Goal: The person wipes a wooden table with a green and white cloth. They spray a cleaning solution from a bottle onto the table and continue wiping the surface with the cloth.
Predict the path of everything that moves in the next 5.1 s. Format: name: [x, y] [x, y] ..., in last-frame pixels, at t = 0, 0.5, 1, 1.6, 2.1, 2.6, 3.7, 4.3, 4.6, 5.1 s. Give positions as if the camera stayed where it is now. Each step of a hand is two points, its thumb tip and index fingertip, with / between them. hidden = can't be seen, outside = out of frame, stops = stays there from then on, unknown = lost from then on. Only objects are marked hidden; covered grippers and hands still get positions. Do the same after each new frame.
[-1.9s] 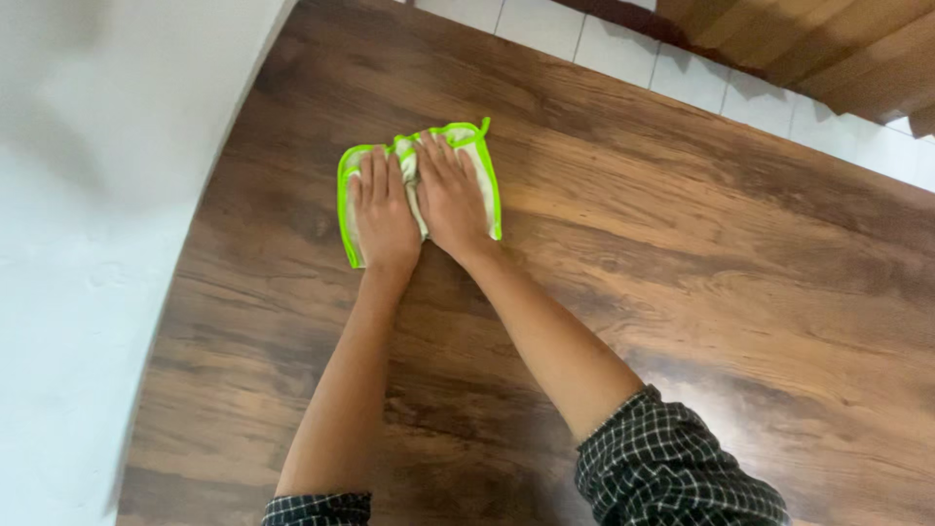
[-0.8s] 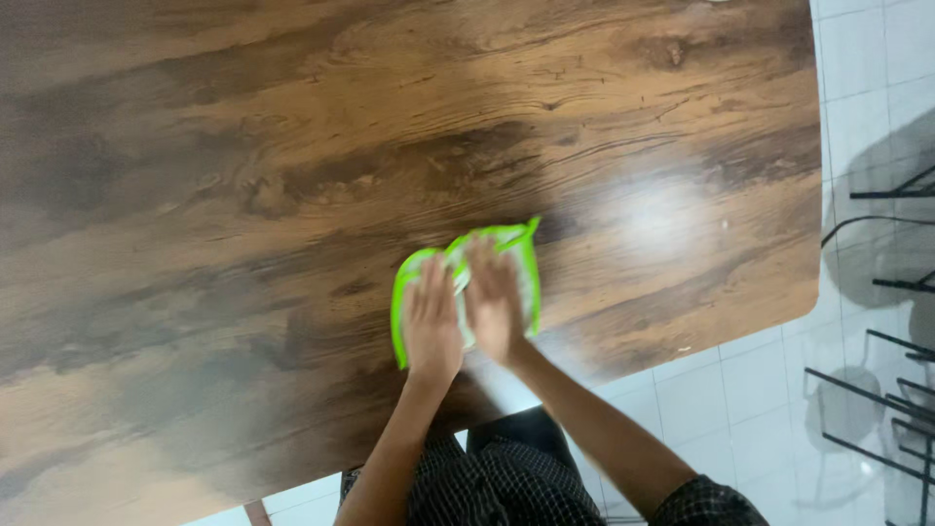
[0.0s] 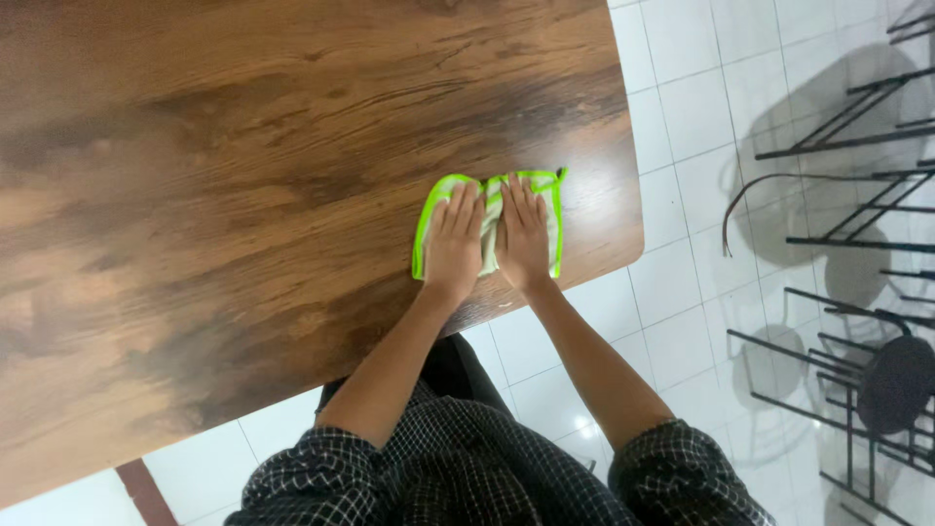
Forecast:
green and white cloth: [489, 226] [271, 332] [445, 192] [456, 300] [378, 224] [252, 375] [100, 403] [97, 412] outside outside
left hand: [473, 226]/[479, 193] [262, 344]/[229, 326] [433, 197]/[404, 176] [456, 313]/[419, 311] [381, 238]/[341, 223] [261, 383]/[217, 392] [106, 412]/[46, 423] [100, 425]/[50, 422] outside outside
right hand: [504, 220]/[505, 186] [275, 326]/[240, 306] [452, 178]/[426, 155] [458, 300]/[432, 296] [378, 206]/[345, 186] [245, 371]/[210, 377] [94, 391]/[41, 392] [106, 392]/[57, 391] outside outside

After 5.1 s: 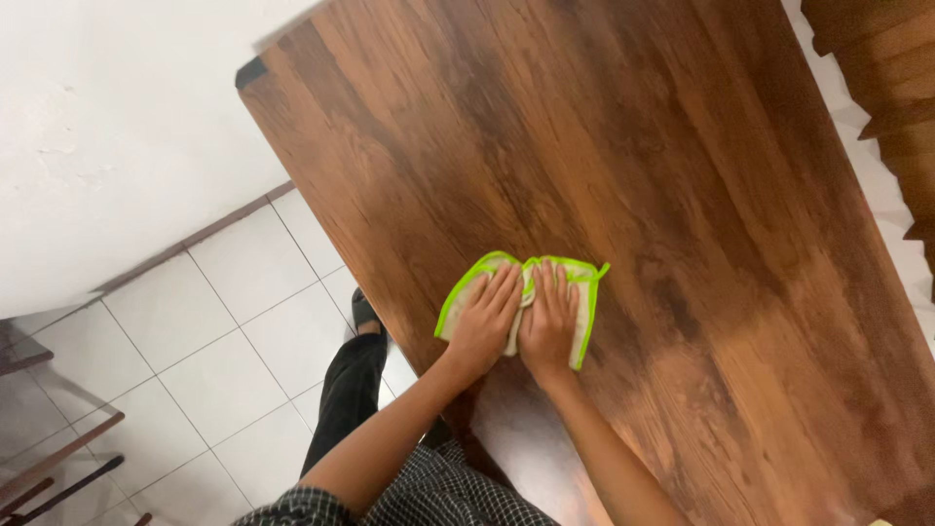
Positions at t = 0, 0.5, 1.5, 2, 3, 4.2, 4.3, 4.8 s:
green and white cloth: [522, 308] [349, 119] [351, 155] [431, 106] [435, 193] [453, 243] [471, 240] [556, 382]
left hand: [509, 317]/[518, 279] [331, 123]/[333, 86] [335, 154]/[348, 119] [422, 94]/[443, 71] [432, 174]/[461, 168] [452, 229]/[471, 229] [469, 223]/[494, 220] [564, 374]/[583, 379]
right hand: [533, 303]/[537, 269] [349, 118]/[349, 78] [351, 158]/[368, 125] [436, 109]/[457, 78] [439, 201]/[476, 193] [452, 245]/[495, 251] [468, 236]/[511, 239] [555, 383]/[589, 399]

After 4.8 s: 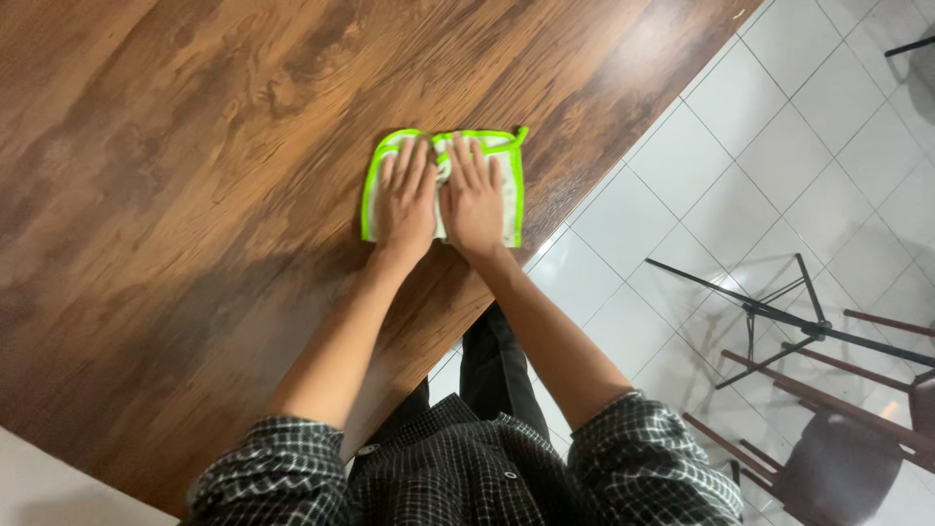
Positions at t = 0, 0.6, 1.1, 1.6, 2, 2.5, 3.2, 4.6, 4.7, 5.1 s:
green and white cloth: [443, 187] [440, 283] [428, 183] [591, 129] [501, 199] [554, 75] [545, 129] [567, 8] outside outside
left hand: [430, 182]/[430, 157] [426, 285]/[425, 261] [415, 184]/[408, 154] [586, 135]/[590, 107] [484, 203]/[481, 178] [538, 65]/[543, 30] [531, 134]/[519, 106] [553, 3]/outside outside outside
right hand: [445, 186]/[450, 144] [443, 277]/[445, 235] [426, 180]/[425, 134] [597, 129]/[613, 89] [502, 199]/[505, 152] [558, 71]/[568, 25] [541, 132]/[552, 84] [565, 8]/outside outside outside

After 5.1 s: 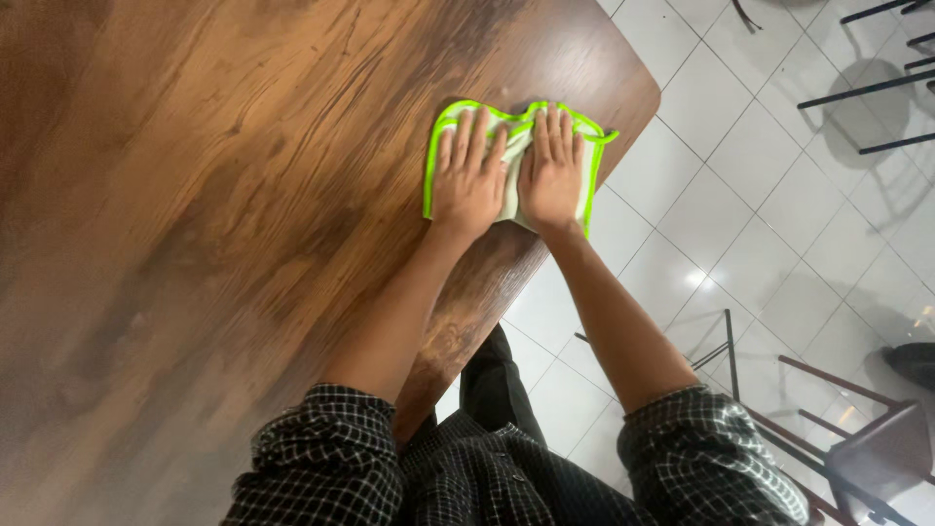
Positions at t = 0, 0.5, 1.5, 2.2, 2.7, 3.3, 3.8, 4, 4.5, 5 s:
green and white cloth: [513, 167] [495, 260] [587, 152] [475, 98] [573, 92] [431, 26] outside [588, 50] [464, 28] outside
left hand: [505, 168]/[500, 129] [489, 270]/[479, 235] [582, 159]/[580, 126] [463, 94]/[442, 59] [569, 112]/[543, 88] [418, 45]/[380, 49] outside [591, 65]/[561, 83] [466, 53]/[433, 76] outside
right hand: [530, 152]/[543, 112] [500, 255]/[502, 213] [595, 149]/[606, 104] [474, 88]/[464, 43] [574, 85]/[545, 54] [415, 15]/[381, 4] outside [576, 50]/[544, 59] [446, 24]/[413, 39] outside

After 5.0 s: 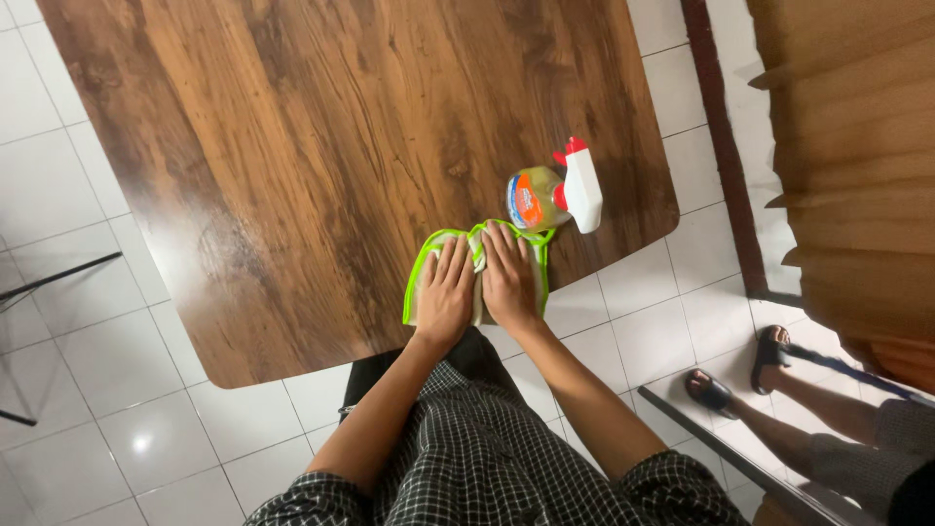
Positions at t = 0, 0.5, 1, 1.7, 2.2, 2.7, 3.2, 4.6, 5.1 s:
green and white cloth: [478, 275] [367, 265] [449, 275] [533, 237] [523, 242] [538, 224] [588, 182] [583, 201] [594, 184]
spray bottle of yellow cleaner: [554, 194] [554, 194] [560, 192] [607, 164] [557, 180] [638, 122] [659, 71] [428, 228] [428, 228]
left hand: [470, 283]/[470, 250] [351, 276]/[335, 245] [456, 284]/[447, 256] [542, 246]/[528, 217] [534, 247]/[520, 218] [547, 234]/[535, 204] [591, 191]/[574, 171] [494, 241]/[444, 275] [593, 207]/[558, 203]
right hand: [488, 265]/[486, 234] [373, 257]/[364, 228] [523, 223]/[578, 167] [606, 130]/[613, 100] [530, 144]/[529, 126] [650, 49]/[658, 30] [687, 3]/outside [486, 237]/[460, 172] [610, 188]/[583, 162]

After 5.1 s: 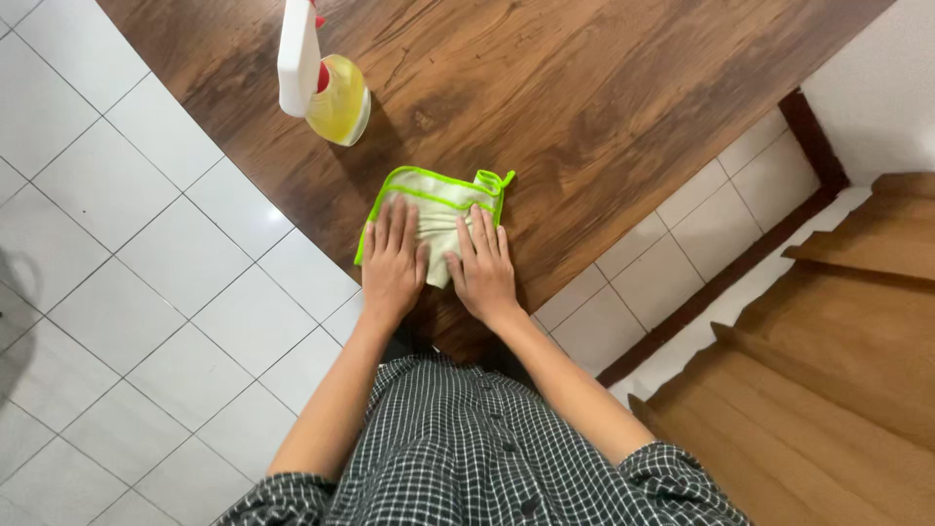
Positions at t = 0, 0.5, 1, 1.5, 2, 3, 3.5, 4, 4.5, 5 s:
green and white cloth: [434, 224] [421, 219] [434, 218] [459, 208] [628, 96] [510, 142] outside [626, 143] [498, 147] [641, 87]
left hand: [424, 247]/[411, 208] [423, 231]/[410, 193] [416, 233]/[396, 198] [451, 227]/[428, 193] [614, 112]/[613, 79] [492, 166]/[473, 143] outside [606, 175]/[591, 154] [474, 155]/[452, 133] [632, 105]/[625, 73]
right hand: [449, 255]/[463, 218] [450, 225]/[461, 191] [500, 193]/[522, 159] [463, 207]/[455, 173] [621, 90]/[624, 58] [496, 144]/[470, 119] outside [613, 153]/[591, 128] [480, 142]/[454, 118] [635, 83]/[624, 57]

